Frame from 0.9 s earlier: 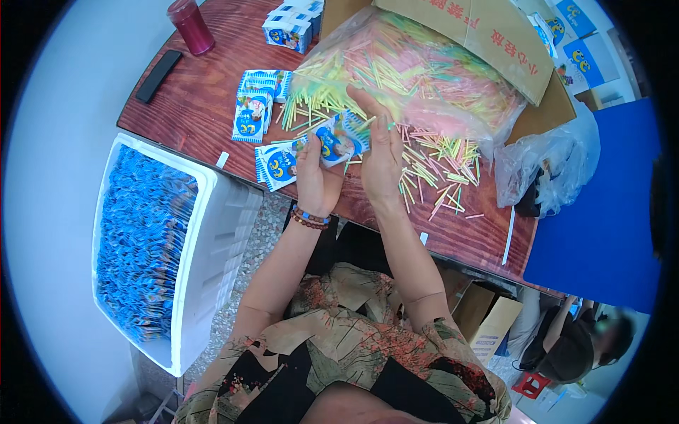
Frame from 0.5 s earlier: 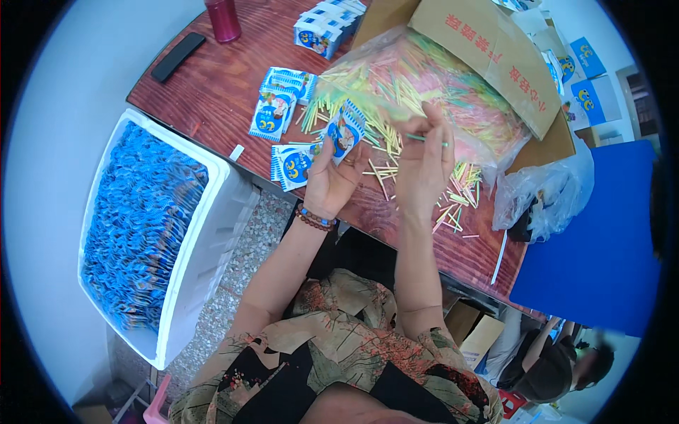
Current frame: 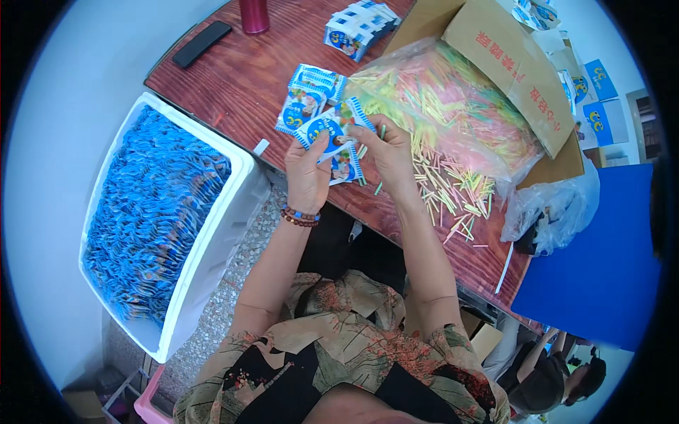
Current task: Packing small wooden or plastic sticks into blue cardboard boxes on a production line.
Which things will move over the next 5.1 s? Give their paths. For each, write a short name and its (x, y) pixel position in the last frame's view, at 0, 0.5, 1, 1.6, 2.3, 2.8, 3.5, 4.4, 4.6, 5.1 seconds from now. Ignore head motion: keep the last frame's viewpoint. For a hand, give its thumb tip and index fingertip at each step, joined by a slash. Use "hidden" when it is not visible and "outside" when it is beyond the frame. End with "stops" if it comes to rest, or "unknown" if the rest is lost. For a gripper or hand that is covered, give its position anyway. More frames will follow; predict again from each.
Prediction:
blue and white candy packet: (333, 129) (296, 117) stops
blue and white candy packet: (342, 165) (342, 165) (333, 163) (347, 162) (371, 192) (372, 194) (370, 194) (358, 193) (359, 195) (387, 173)
left hand: (320, 133)/(320, 120) (308, 163)/(294, 144) (315, 163)/(306, 153) (315, 154)/(316, 145) (335, 180)/(337, 171) (329, 177)/(334, 173) (327, 176)/(336, 174) (321, 179)/(329, 175) (321, 179)/(330, 175) (340, 160)/(351, 158)
right hand: (351, 127)/(349, 125) (312, 105)/(322, 95) (393, 161)/(400, 153) (361, 155)/(358, 156) (371, 186)/(366, 184) (373, 186)/(369, 188) (435, 148)/(436, 140) (411, 141)/(422, 142) (418, 139)/(428, 134) (430, 148)/(424, 151)

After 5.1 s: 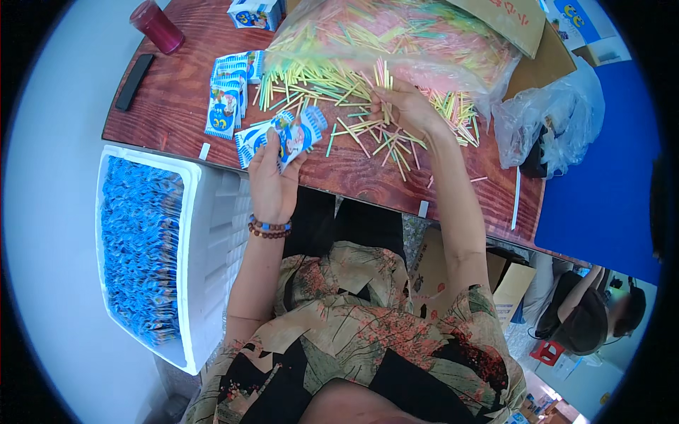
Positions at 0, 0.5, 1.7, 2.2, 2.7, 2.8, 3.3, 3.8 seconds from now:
blue and white candy packet: (298, 135) (325, 102) (328, 120) (338, 101) (333, 102) (329, 101) (309, 106) (298, 108)
bunch of pink and yellow sticks: (383, 89) (362, 104) (379, 102) hidden hidden hidden hidden hidden
left hand: (269, 136)/(281, 129) (305, 111)/(332, 100) (297, 114)/(308, 111) (310, 101)/(333, 88) (309, 102)/(328, 88) (307, 102)/(327, 88) (287, 106)/(304, 92) (278, 109)/(290, 95)
right hand: (374, 86)/(369, 92) (345, 108)/(343, 97) (368, 91)/(356, 74) (369, 79)/(349, 60) (347, 77)/(332, 60) (340, 74)/(327, 60) (321, 63)/(316, 65) (302, 75)/(302, 75)

